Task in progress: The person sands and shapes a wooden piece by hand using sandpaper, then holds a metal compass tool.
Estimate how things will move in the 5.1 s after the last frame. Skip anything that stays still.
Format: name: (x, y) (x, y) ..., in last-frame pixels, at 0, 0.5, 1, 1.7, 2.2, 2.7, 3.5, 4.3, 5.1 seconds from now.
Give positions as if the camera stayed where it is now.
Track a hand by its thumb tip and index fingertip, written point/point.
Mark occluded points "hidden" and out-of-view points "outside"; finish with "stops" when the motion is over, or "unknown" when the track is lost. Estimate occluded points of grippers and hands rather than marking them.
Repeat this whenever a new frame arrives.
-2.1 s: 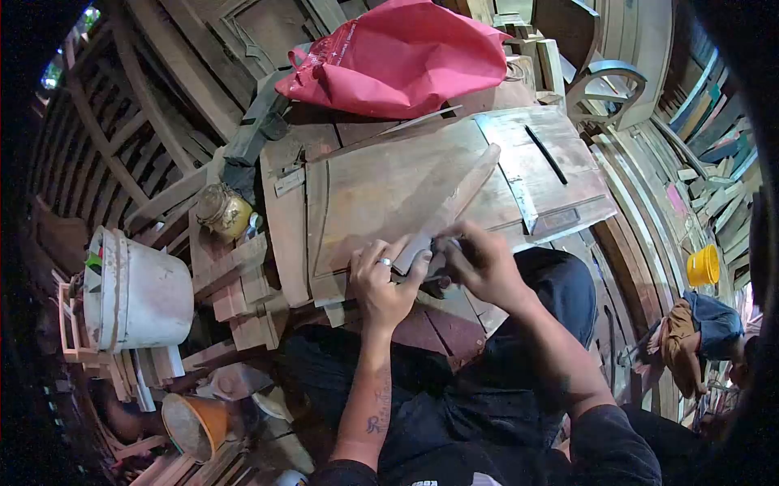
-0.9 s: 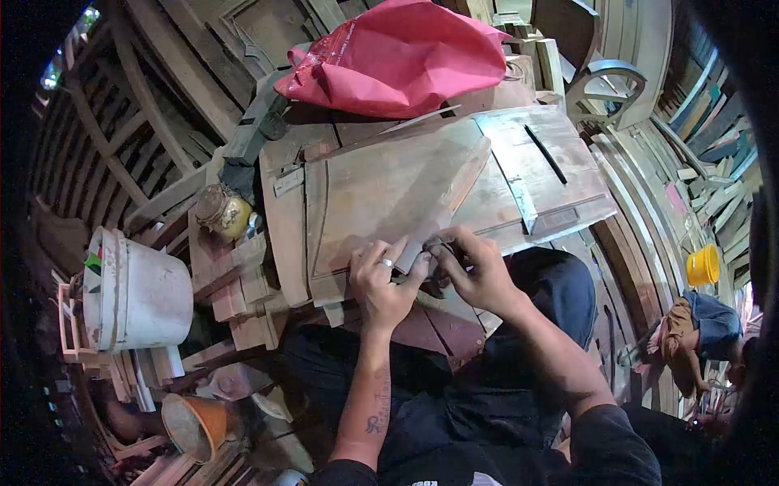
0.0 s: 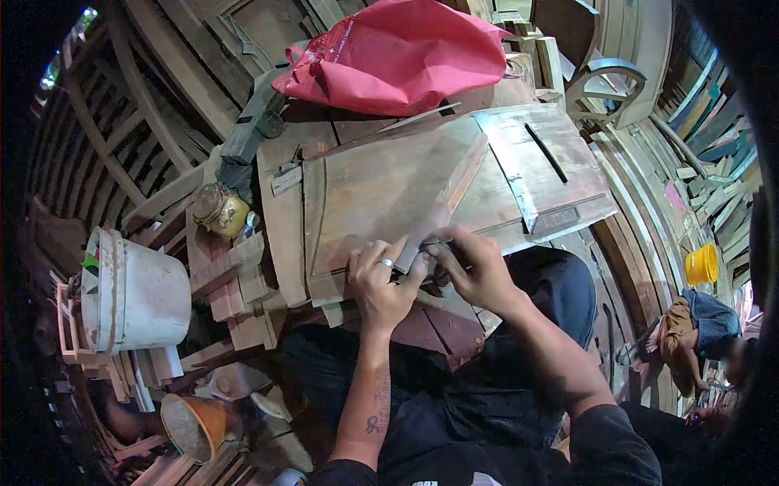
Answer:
small folded sandpaper: (427, 243) (430, 240) (439, 236) (456, 210) (440, 234) (434, 240) (437, 233) (437, 234) (443, 229)
right hand: (434, 254)/(433, 239) (435, 248)/(435, 234) (446, 231)/(449, 222) (457, 211)/(462, 205) (441, 233)/(445, 227) (435, 246)/(443, 236) (443, 234)/(448, 231) (440, 237)/(446, 233) (447, 231)/(443, 218)

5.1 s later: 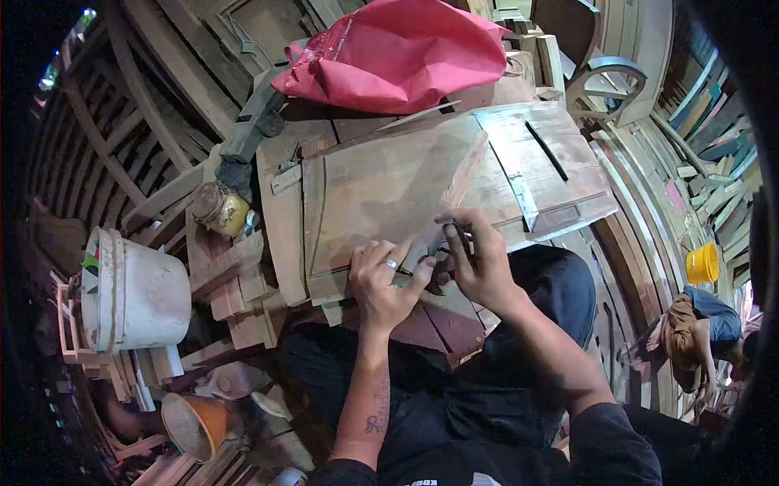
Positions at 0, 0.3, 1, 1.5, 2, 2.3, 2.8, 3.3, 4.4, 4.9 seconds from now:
small folded sandpaper: (443, 227) (473, 214) (431, 238) (433, 219) (443, 203) (449, 202) (451, 212) (451, 208) (453, 221) (457, 211)
right hand: (447, 230)/(443, 216) (473, 207)/(471, 189) (439, 251)/(428, 219) (441, 234)/(435, 208) (455, 220)/(446, 193) (462, 208)/(463, 192) (452, 223)/(449, 202) (452, 208)/(457, 200) (456, 221)/(465, 196) (461, 207)/(469, 202)

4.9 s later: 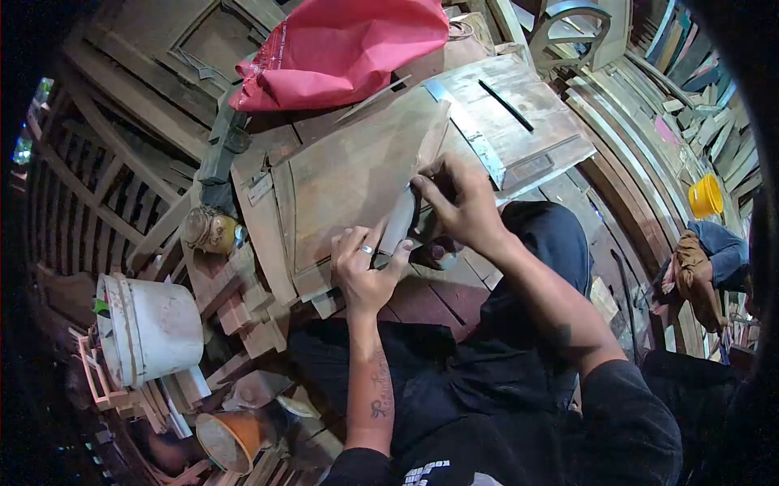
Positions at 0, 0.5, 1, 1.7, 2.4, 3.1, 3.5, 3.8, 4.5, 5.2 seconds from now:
small folded sandpaper: (415, 185) (399, 226) (412, 199) (403, 218) (402, 212) (407, 205) (418, 185) (411, 199) (407, 202) (404, 210)
right hand: (417, 180)/(426, 173) (407, 230)/(410, 213) (417, 196)/(424, 188) (406, 222)/(410, 204) (412, 211)/(408, 204) (414, 212)/(410, 195) (422, 183)/(419, 173) (417, 204)/(416, 191) (412, 207)/(411, 194) (411, 211)/(409, 201)

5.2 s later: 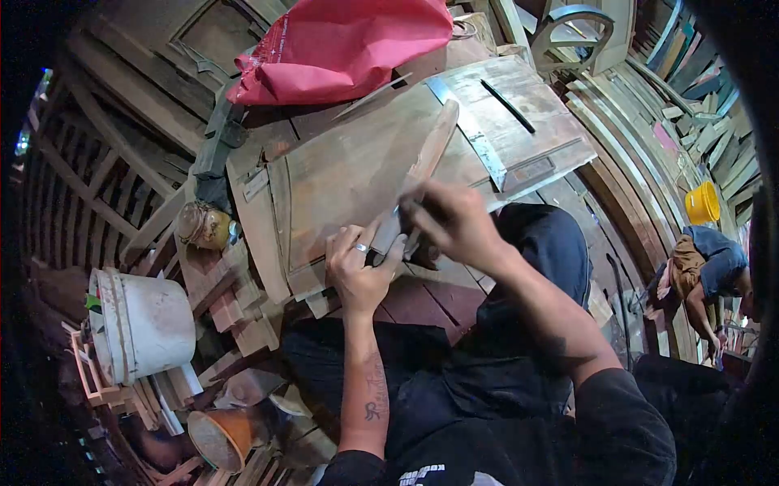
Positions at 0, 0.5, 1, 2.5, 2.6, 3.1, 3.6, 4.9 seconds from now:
small folded sandpaper: (403, 209) (409, 200) (401, 212) (421, 181) (401, 218) (409, 203) (420, 189) (421, 185)
right hand: (410, 211)/(408, 200) (417, 199)/(414, 189) (409, 222)/(409, 207) (424, 189)/(423, 177) (408, 226)/(408, 211) (417, 205)/(412, 196) (427, 193)/(424, 179) (425, 192)/(424, 179)

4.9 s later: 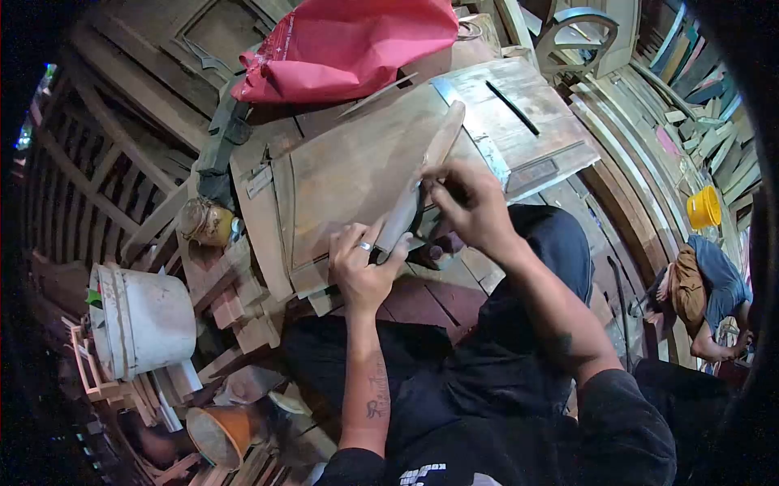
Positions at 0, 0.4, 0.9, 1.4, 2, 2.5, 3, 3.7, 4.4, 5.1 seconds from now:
small folded sandpaper: (426, 185) (415, 200) (406, 217) (427, 178) (406, 211) (425, 188) (407, 215) (400, 222) (399, 230) (397, 231)
right hand: (429, 192)/(428, 179) (423, 200)/(418, 189) (415, 229)/(411, 209) (431, 189)/(428, 168) (416, 218)/(408, 198) (432, 191)/(426, 171) (423, 216)/(409, 198) (413, 228)/(403, 209) (415, 234)/(404, 214) (410, 242)/(396, 218)

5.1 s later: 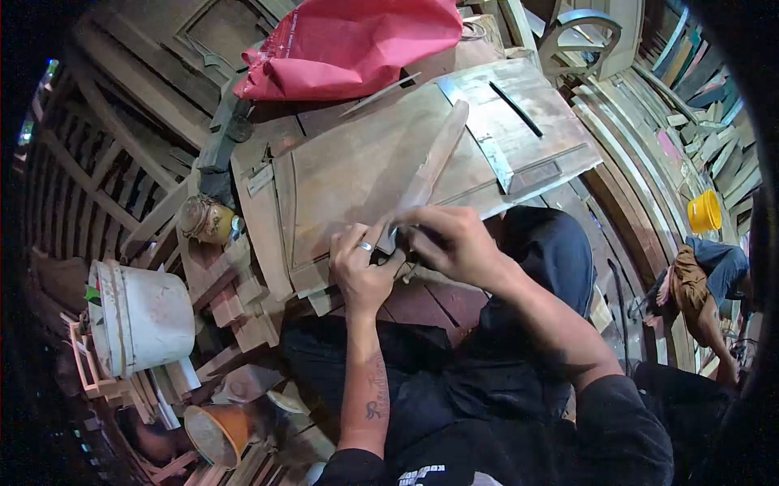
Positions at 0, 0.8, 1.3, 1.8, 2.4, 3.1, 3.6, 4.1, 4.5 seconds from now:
small folded sandpaper: (399, 231) (403, 228) (427, 180) (404, 227) (428, 184) (428, 184) (405, 224) (473, 140) (493, 133)
left hand: (406, 240)/(390, 219) (403, 241)/(388, 216) (405, 237)/(388, 213) (405, 241)/(388, 217) (403, 239)/(387, 213) (407, 237)/(387, 214) (405, 240)/(390, 218) (402, 233)/(385, 212) (402, 218)/(385, 191)
right hand: (412, 242)/(399, 217) (418, 236)/(400, 216) (434, 188)/(425, 167) (421, 235)/(406, 216) (436, 187)/(428, 166) (438, 188)/(427, 170) (423, 228)/(408, 209) (475, 143)/(465, 134) (491, 133)/(480, 126)

